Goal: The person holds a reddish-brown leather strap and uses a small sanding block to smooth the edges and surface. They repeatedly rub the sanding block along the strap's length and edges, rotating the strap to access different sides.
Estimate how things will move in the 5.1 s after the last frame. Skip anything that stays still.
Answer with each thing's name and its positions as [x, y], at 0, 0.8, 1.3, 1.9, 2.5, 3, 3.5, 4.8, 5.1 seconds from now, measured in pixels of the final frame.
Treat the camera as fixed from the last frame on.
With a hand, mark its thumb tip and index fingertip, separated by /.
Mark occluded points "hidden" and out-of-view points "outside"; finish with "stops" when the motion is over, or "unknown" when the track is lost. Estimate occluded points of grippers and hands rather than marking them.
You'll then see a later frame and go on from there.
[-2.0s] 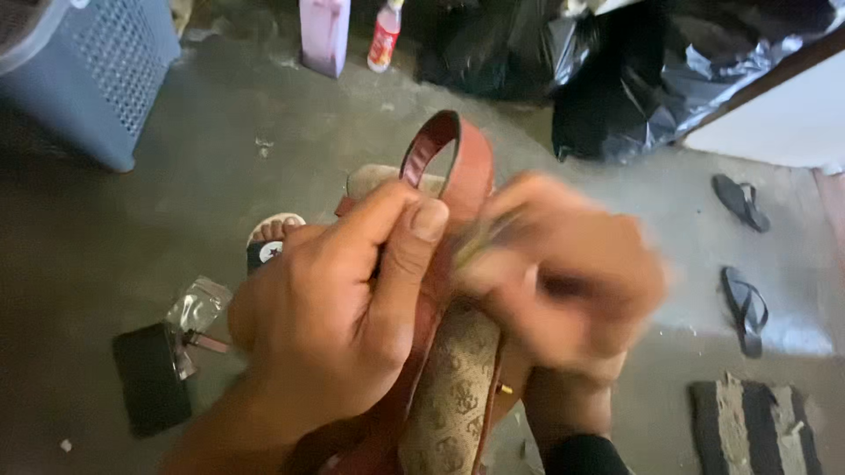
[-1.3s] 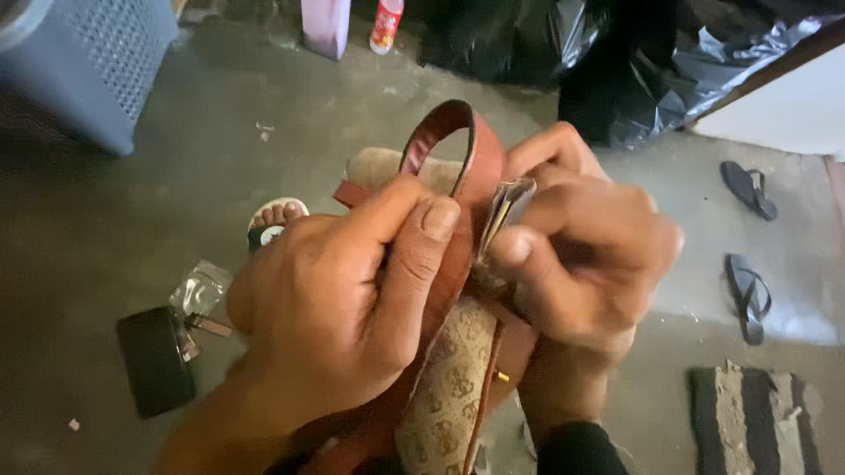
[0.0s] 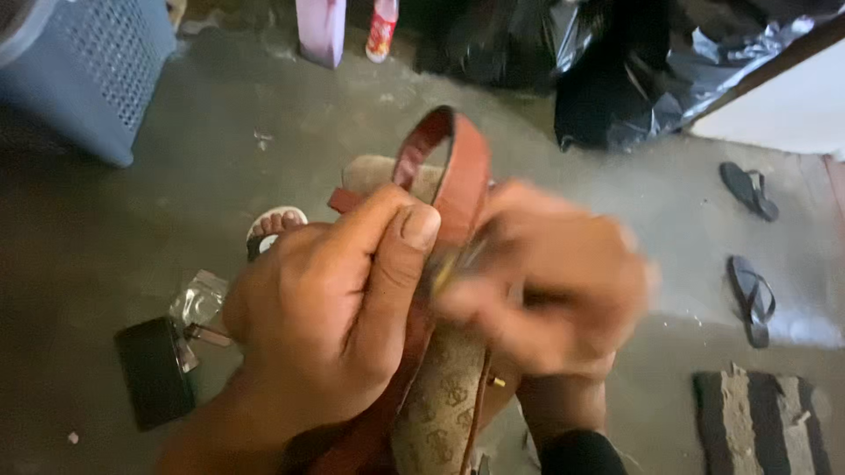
small grey sanding block: [452, 267] [549, 313] [465, 308] [487, 275] [486, 267] [493, 268] [463, 256] [245, 232] [238, 239]
reddish-brown leather handbag strap: [452, 227] [449, 231] [468, 242] [464, 249] [462, 238] [433, 238] [400, 252] [219, 275] [216, 294]
left hand: [419, 216]/[403, 263] [417, 213]/[413, 246] [439, 224]/[414, 265] [428, 230]/[419, 268] [432, 227]/[424, 269] [394, 211]/[392, 265] [370, 195]/[371, 258] [219, 140]/[279, 124] [215, 132]/[275, 123]
right hand: [447, 313]/[469, 314] [535, 307]/[556, 287] [468, 349]/[524, 281] [468, 305]/[512, 285] [471, 292]/[516, 269] [491, 277]/[543, 268] [472, 250]/[503, 228] [346, 185]/[405, 153] [347, 188]/[408, 161]

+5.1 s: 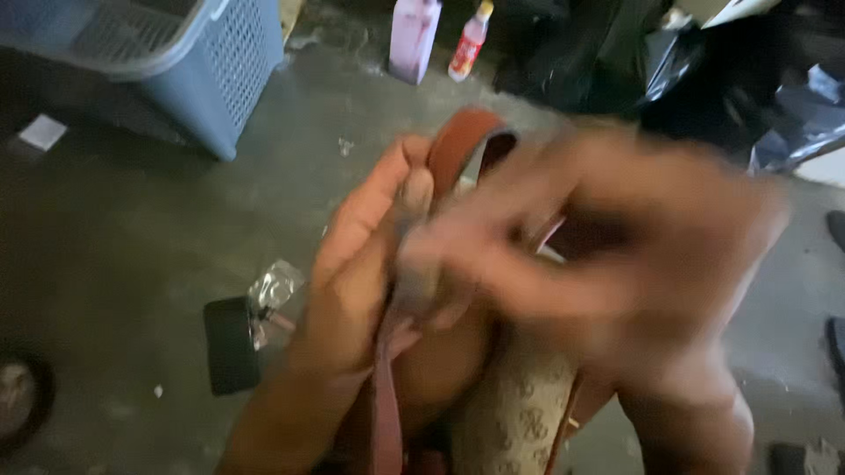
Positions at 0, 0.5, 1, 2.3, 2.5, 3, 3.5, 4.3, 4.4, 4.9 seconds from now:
small grey sanding block: [413, 261] [423, 220] [386, 330] [430, 257] [596, 79] [556, 101] [467, 217] [433, 285] [437, 267] [457, 247]
reddish-brown leather handbag strap: [396, 306] [397, 292] [417, 266] [413, 297] [429, 272] [426, 270] [429, 275] [418, 279] [415, 296] [418, 284]
left hand: [424, 176]/[457, 168] [413, 173]/[453, 169] [418, 174]/[450, 175] [426, 182]/[461, 182] [423, 190]/[451, 198] [428, 191]/[459, 199] [431, 188]/[457, 200] [430, 194]/[460, 207] [432, 200]/[465, 207] [432, 193]/[457, 199]
right hand: [516, 231]/[570, 213] [525, 217]/[578, 203] [549, 232]/[602, 221] [641, 171]/[680, 177] [628, 43]/[664, 63] [584, 78]/[594, 61] [511, 198]/[543, 132] [447, 230]/[493, 187] [421, 276]/[452, 242] [438, 285]/[465, 221]

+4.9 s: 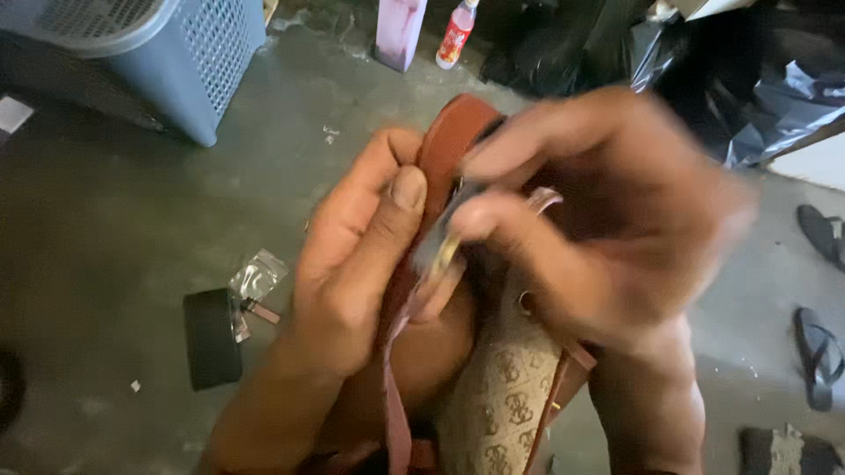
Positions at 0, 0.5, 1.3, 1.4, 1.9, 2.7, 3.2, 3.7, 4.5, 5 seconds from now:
small grey sanding block: [445, 232] [405, 296] [411, 280] [425, 260] [395, 322] [406, 304] [400, 333] [431, 252] [415, 285] [458, 213]
left hand: [419, 178]/[445, 185] [412, 179]/[447, 190] [408, 190]/[442, 201] [410, 183]/[442, 198] [416, 185]/[440, 200] [413, 181]/[444, 194] [418, 178]/[450, 189] [410, 185]/[444, 194] [420, 186]/[446, 203] [415, 184]/[445, 201]
right hand: [425, 271]/[453, 206] [417, 288]/[437, 248] [428, 243]/[463, 203] [444, 209]/[490, 182] [400, 303]/[417, 285] [436, 224]/[481, 195] [440, 263]/[449, 247] [431, 245]/[468, 217] [455, 205]/[487, 187] [444, 211]/[481, 181]

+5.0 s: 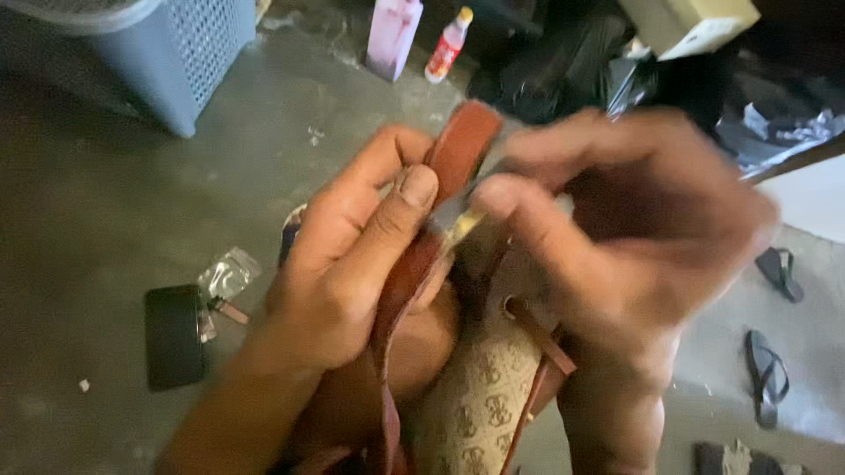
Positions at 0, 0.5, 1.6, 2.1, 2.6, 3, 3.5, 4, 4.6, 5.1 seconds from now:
small grey sanding block: [461, 214] [421, 299] [451, 234] [430, 274] [418, 270] [565, 162] [473, 204] [498, 175] [485, 179] [476, 179]
reddish-brown leather handbag strap: [415, 264] [403, 275] [409, 267] [404, 269] [402, 262] [404, 258] [403, 241] [420, 221] [419, 226] [432, 233]
left hand: [421, 184]/[446, 205] [422, 184]/[447, 210] [425, 189]/[448, 210] [428, 188]/[451, 205] [426, 183]/[449, 203] [425, 196]/[453, 194] [421, 178]/[456, 194] [432, 256]/[465, 155] [425, 241]/[444, 241] [442, 244]/[462, 161]
right hand: [447, 211]/[485, 186] [447, 225]/[478, 207] [441, 220]/[471, 237] [462, 223]/[507, 215] [438, 241]/[469, 226] [602, 139]/[662, 129] [499, 192]/[547, 160] [531, 149]/[582, 134] [503, 165]/[540, 143] [476, 173]/[517, 145]

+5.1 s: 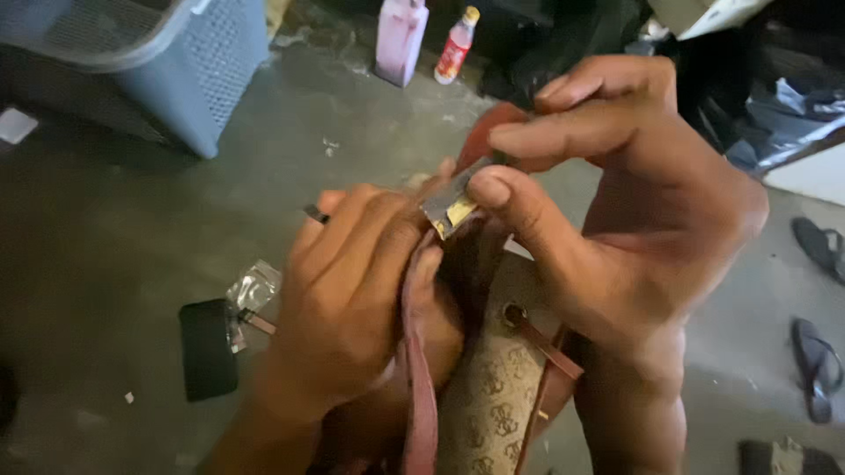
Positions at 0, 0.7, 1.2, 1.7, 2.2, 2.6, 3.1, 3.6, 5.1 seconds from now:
small grey sanding block: [461, 198] [462, 182] [431, 202] [405, 261] [504, 210] [467, 216] [450, 221] [459, 230] [587, 211]
reddish-brown leather handbag strap: [420, 253] [394, 245] [393, 248] [381, 306] [392, 238] [414, 270] [410, 269] [376, 268] [492, 226]
left hand: [430, 264]/[448, 177] [399, 240]/[436, 171] [406, 247]/[423, 214] [402, 263]/[422, 192] [407, 241]/[451, 188] [433, 265]/[426, 274] [437, 282]/[455, 266] [404, 274]/[468, 217] [613, 51]/[583, 145]
right hand: [460, 192]/[499, 161] [458, 165]/[491, 152] [456, 174]/[491, 151] [425, 200]/[465, 176] [542, 177]/[579, 147] [478, 173]/[495, 157] [448, 229]/[467, 187] [453, 293]/[469, 219] [564, 183]/[592, 214]

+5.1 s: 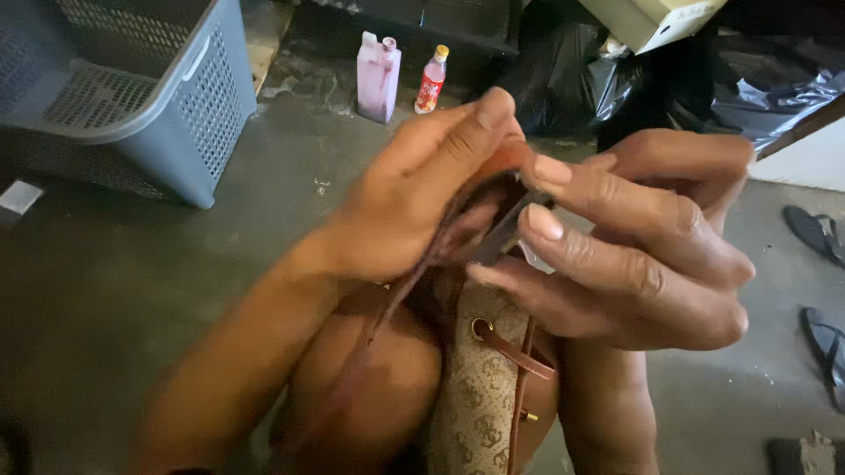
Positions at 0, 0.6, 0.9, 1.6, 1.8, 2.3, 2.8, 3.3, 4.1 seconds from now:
small grey sanding block: [506, 231] [471, 224] [445, 234] [398, 293] [404, 293] [412, 285] [432, 241] [479, 274] [498, 253]
reddish-brown leather handbag strap: [430, 251] [437, 259] [417, 270] [387, 305] [389, 312] [393, 308] [396, 287] [423, 304] [461, 290]
left hand: [501, 102]/[499, 175] [491, 113]/[510, 188] [474, 126]/[513, 186] [457, 123]/[501, 181] [464, 137]/[507, 178] [462, 139]/[493, 178] [482, 174]/[548, 174] [512, 215]/[569, 240] [522, 210]/[524, 164]
right hand: [480, 210]/[513, 233] [451, 263]/[469, 240] [460, 252]/[429, 279] [456, 282]/[413, 280] [462, 292]/[433, 280] [420, 303]/[398, 290] [482, 223]/[422, 269] [553, 251]/[506, 296] [540, 251]/[506, 290]

